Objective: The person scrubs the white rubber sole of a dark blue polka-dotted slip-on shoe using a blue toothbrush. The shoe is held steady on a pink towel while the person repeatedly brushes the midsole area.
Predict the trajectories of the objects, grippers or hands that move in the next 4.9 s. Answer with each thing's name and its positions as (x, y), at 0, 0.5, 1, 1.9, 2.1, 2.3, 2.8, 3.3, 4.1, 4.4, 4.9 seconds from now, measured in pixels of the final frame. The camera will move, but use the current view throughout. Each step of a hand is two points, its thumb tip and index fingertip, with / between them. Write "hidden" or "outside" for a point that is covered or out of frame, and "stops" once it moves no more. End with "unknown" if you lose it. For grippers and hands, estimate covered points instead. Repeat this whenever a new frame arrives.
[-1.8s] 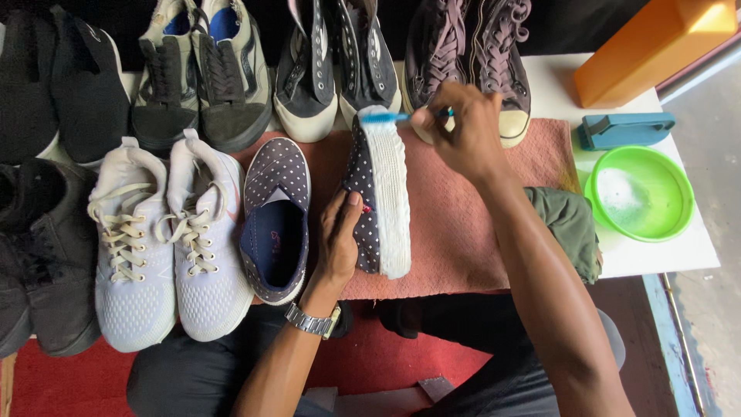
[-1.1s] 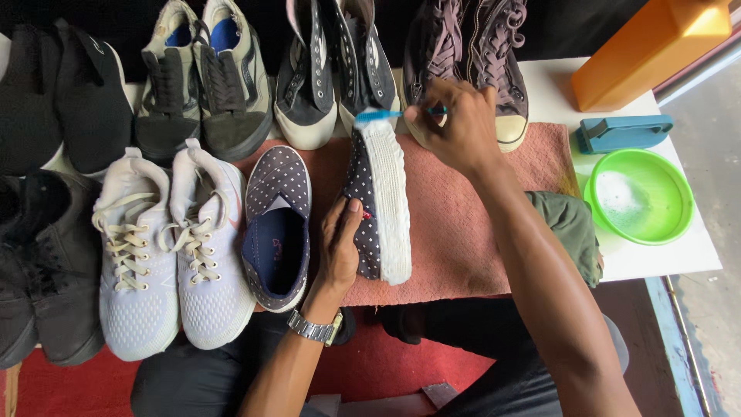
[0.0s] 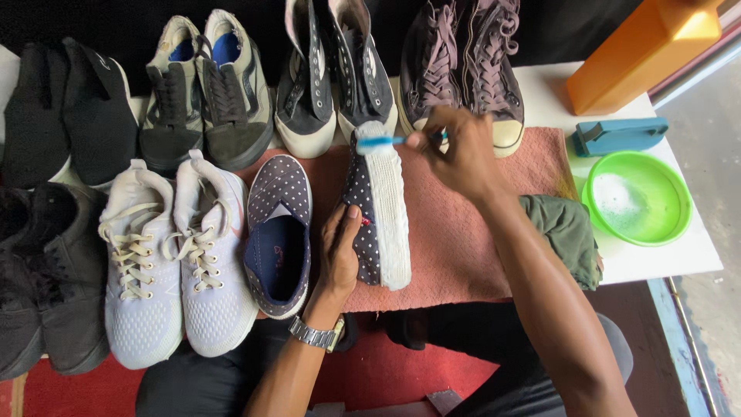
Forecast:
blue toothbrush: (402, 140) (404, 133) (424, 158) (426, 261) (432, 217) (424, 214) (422, 216) (412, 208) (423, 241) (422, 250) (423, 253)
left hand: (358, 203)/(370, 218) (359, 202)/(364, 218) (352, 207)/(358, 195) (342, 203)/(355, 201) (353, 207)/(361, 218) (359, 208)/(361, 230) (360, 205)/(360, 228) (342, 200)/(358, 193) (352, 209)/(355, 232) (354, 205)/(357, 230) (357, 203)/(359, 227)
right hand: (407, 141)/(428, 143) (416, 138)/(426, 155) (433, 160)/(434, 181) (430, 257)/(439, 267) (439, 219)/(449, 225) (434, 211)/(443, 212) (428, 213)/(441, 218) (421, 212)/(422, 221) (433, 235)/(441, 239) (432, 238)/(442, 244) (432, 243)/(443, 248)

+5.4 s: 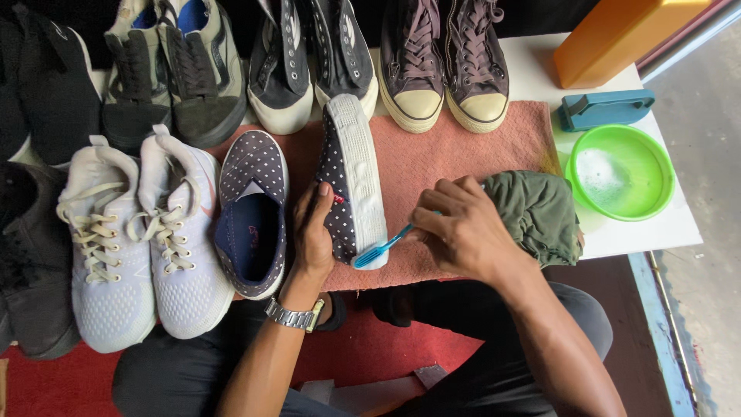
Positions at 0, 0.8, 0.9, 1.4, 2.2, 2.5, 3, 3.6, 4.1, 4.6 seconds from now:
blue toothbrush: (398, 236) (400, 235) (416, 220) (408, 235) (409, 235) (414, 223) (404, 225) (399, 218) (397, 189) (402, 187)
right hand: (403, 227)/(419, 232) (409, 221)/(422, 223) (430, 207)/(440, 211) (421, 222)/(432, 234) (418, 227)/(432, 231) (427, 216)/(438, 215) (421, 220)/(431, 220) (407, 211)/(419, 210) (406, 184)/(415, 184) (413, 185)/(420, 181)

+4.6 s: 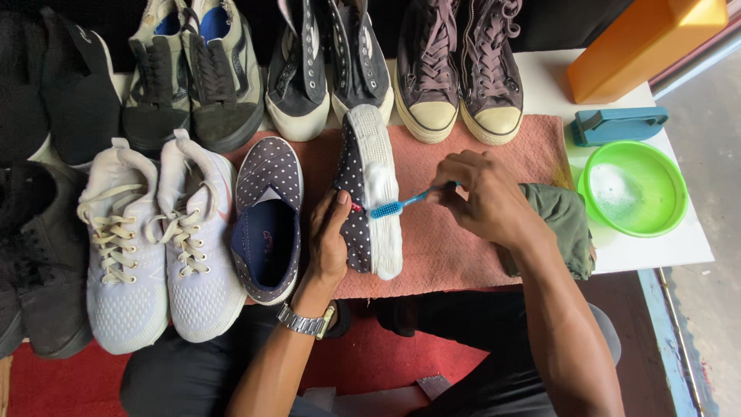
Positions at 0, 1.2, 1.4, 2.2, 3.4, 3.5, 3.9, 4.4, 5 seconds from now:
blue toothbrush: (417, 198) (405, 136) (407, 154) (396, 100) (402, 117) (405, 125) (402, 101) (404, 130) (408, 124)
right hand: (428, 196)/(435, 193) (413, 134)/(432, 135) (413, 152)/(423, 148) (401, 100)/(416, 103) (417, 129)/(422, 135) (418, 140)/(429, 147) (413, 110)/(419, 105) (413, 131)/(417, 131) (428, 128)/(430, 133)

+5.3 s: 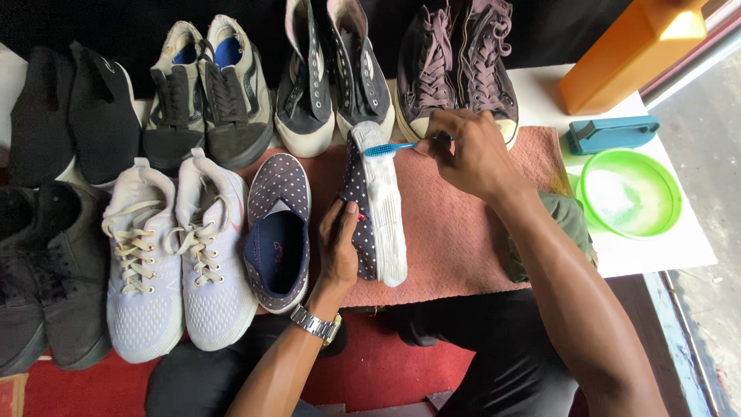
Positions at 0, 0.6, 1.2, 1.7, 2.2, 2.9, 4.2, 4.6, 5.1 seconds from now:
blue toothbrush: (408, 145) (411, 171) (414, 159) (418, 164) (414, 166) (414, 186) (406, 203) (413, 189) (418, 193)
right hand: (423, 146)/(432, 145) (421, 168)/(429, 167) (430, 158)/(437, 157) (434, 165)/(436, 161) (429, 168)/(437, 162) (435, 183)/(426, 175) (406, 194)/(427, 187) (418, 180)/(438, 174) (425, 185)/(440, 179)

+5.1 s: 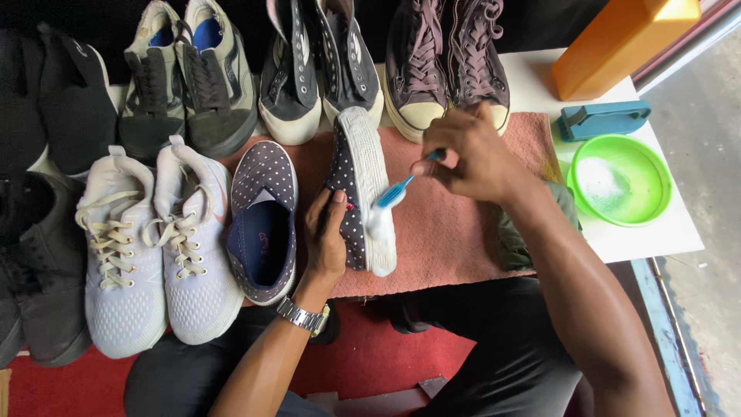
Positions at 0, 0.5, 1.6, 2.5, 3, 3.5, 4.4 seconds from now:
blue toothbrush: (408, 181) (398, 209) (399, 213) (396, 223) (401, 212) (402, 215) (402, 228)
right hand: (414, 172)/(430, 167) (396, 198)/(416, 189) (398, 206)/(418, 197) (396, 213)/(419, 202) (403, 203)/(424, 196) (408, 207)/(422, 196) (401, 220)/(422, 212)

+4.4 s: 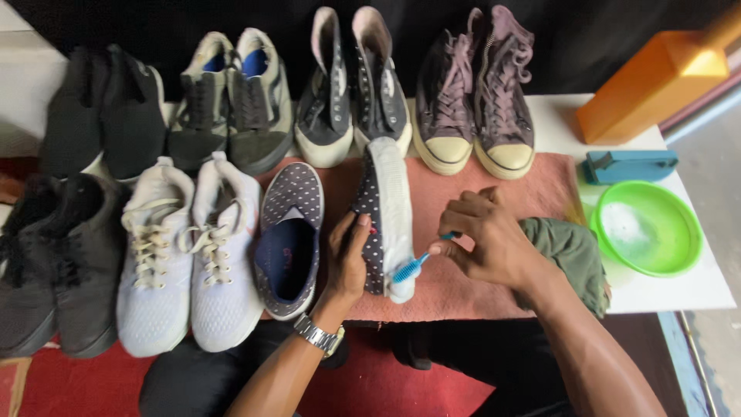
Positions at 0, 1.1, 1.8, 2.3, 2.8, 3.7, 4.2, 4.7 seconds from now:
blue toothbrush: (424, 257) (435, 243) (428, 243) (427, 243) (423, 253) (428, 247) (419, 265) (421, 261)
left hand: (365, 214)/(373, 232) (366, 215)/(371, 237) (366, 215)/(371, 235) (368, 213)/(372, 235) (361, 217)/(364, 223) (364, 210)/(365, 235) (364, 212)/(365, 237) (357, 215)/(359, 235)
right hand: (423, 249)/(444, 243) (437, 237)/(452, 233) (431, 233)/(449, 230) (430, 235)/(447, 229) (427, 241)/(445, 240) (429, 239)/(449, 232) (419, 257)/(440, 250) (422, 255)/(443, 248)

